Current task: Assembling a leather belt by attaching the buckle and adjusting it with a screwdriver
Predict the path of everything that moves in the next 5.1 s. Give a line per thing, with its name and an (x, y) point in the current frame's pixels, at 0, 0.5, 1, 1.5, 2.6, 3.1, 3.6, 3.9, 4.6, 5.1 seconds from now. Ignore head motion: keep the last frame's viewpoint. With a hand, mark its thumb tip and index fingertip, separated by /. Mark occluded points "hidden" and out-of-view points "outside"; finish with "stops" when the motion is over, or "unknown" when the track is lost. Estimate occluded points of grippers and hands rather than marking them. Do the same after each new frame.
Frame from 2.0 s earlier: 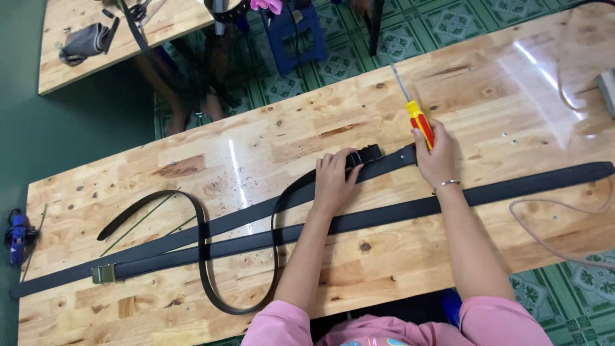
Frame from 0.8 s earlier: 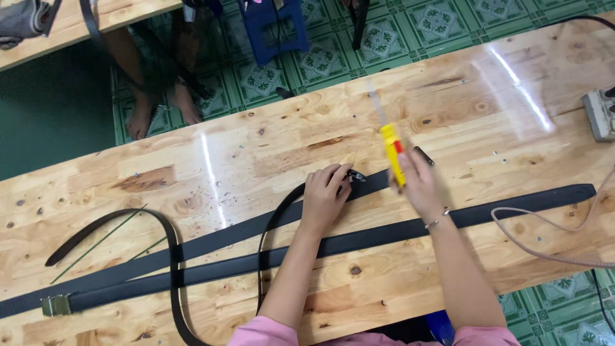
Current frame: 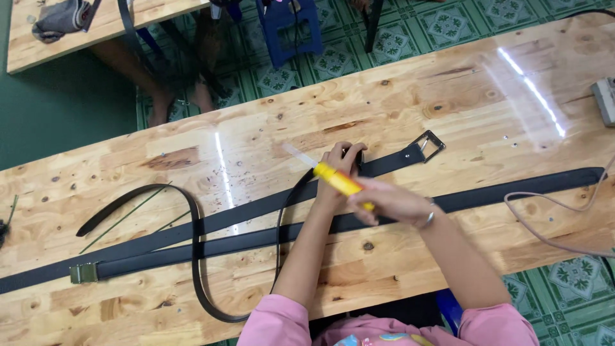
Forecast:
yellow and red screwdriver: (328, 174) (368, 160) (356, 157) (409, 120) (402, 124) (396, 124) stops
left hand: (351, 167)/(364, 146) (360, 159)/(357, 154) (357, 167)/(354, 158) (357, 160)/(362, 150) (362, 166)/(362, 147) (361, 161)/(359, 144) stops
right hand: (351, 197)/(345, 198) (389, 184)/(384, 185) (363, 192)/(353, 180) (391, 153)/(394, 139) (373, 153)/(391, 146) (366, 155)/(388, 144) (370, 157)/(387, 145) (378, 157)/(385, 147) (373, 156)/(385, 145) (372, 157)/(385, 145)

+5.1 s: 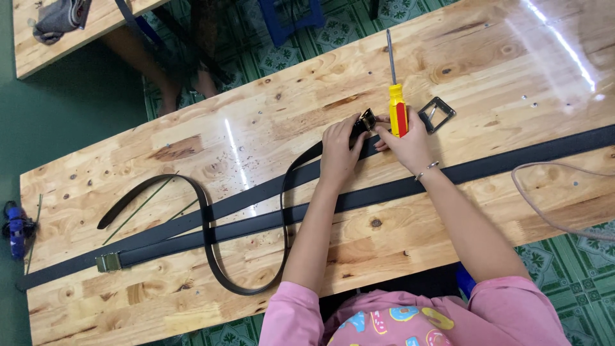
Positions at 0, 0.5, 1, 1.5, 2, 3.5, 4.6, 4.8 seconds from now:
yellow and red screwdriver: (396, 91) (396, 91) (395, 93) (396, 92) (393, 93) (400, 90) (427, 79) (419, 74)
right hand: (375, 129)/(389, 115) (377, 129)/(390, 115) (378, 130)/(389, 116) (373, 129)/(390, 116) (374, 128)/(389, 118) (377, 122)/(391, 119) (409, 102)/(413, 108) (417, 105)/(423, 86)

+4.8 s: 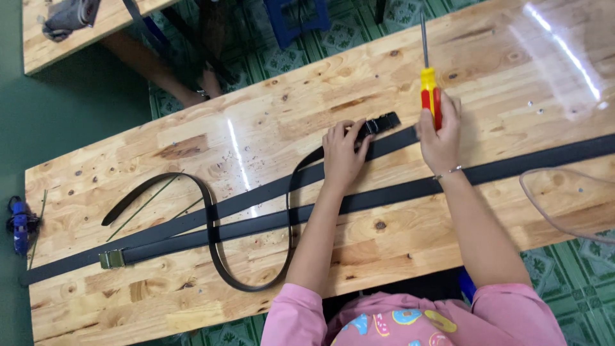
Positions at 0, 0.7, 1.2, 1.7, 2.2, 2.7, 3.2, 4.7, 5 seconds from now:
yellow and red screwdriver: (428, 77) (476, 108) (442, 115) (445, 114) (444, 112) (452, 115) (441, 120) stops
left hand: (370, 137)/(363, 121) (372, 136)/(364, 119) (373, 136)/(367, 122) (374, 137)/(367, 123) (376, 138)/(368, 124) (340, 125)/(336, 107) (374, 342)/(382, 335) unknown
right hand: (425, 108)/(431, 89) (502, 105)/(511, 96) (469, 100)/(470, 99) (474, 98)/(473, 100) (473, 95)/(473, 99) (471, 92)/(466, 101) (457, 92)/(455, 102) (453, 93)/(450, 104) (453, 93)/(449, 105)

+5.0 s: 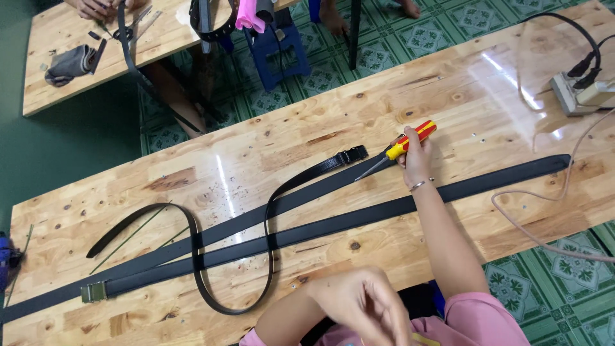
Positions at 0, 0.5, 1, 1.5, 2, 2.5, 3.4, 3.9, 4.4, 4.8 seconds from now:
left hand: (386, 345)/(405, 340) (330, 174)/(324, 161) (348, 166)/(340, 149) (347, 165)/(340, 152) (346, 166)/(340, 153) (346, 166)/(341, 153) (347, 169)/(341, 157) (347, 169)/(349, 156) (349, 167)/(345, 157) (345, 171)/(345, 155)
right hand: (408, 126)/(406, 136) (421, 127)/(418, 133) (415, 137)/(414, 138) (421, 132)/(417, 137) (430, 134)/(427, 135) (423, 135)/(421, 136) (405, 132)/(401, 142) (405, 130)/(400, 141) (403, 131)/(395, 143) (404, 132)/(394, 142)

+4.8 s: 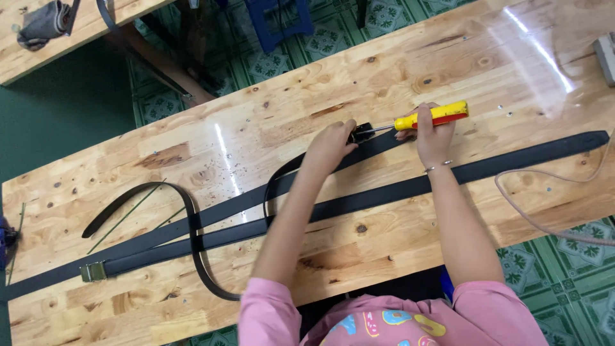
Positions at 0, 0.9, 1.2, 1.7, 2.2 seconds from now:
yellow and red screwdriver: (412, 122) (432, 114) (434, 133) (438, 129) (423, 114)
right hand: (423, 105)/(410, 118) (449, 97)/(437, 110) (444, 106)/(436, 121) (449, 103)/(441, 117) (436, 99)/(427, 107)

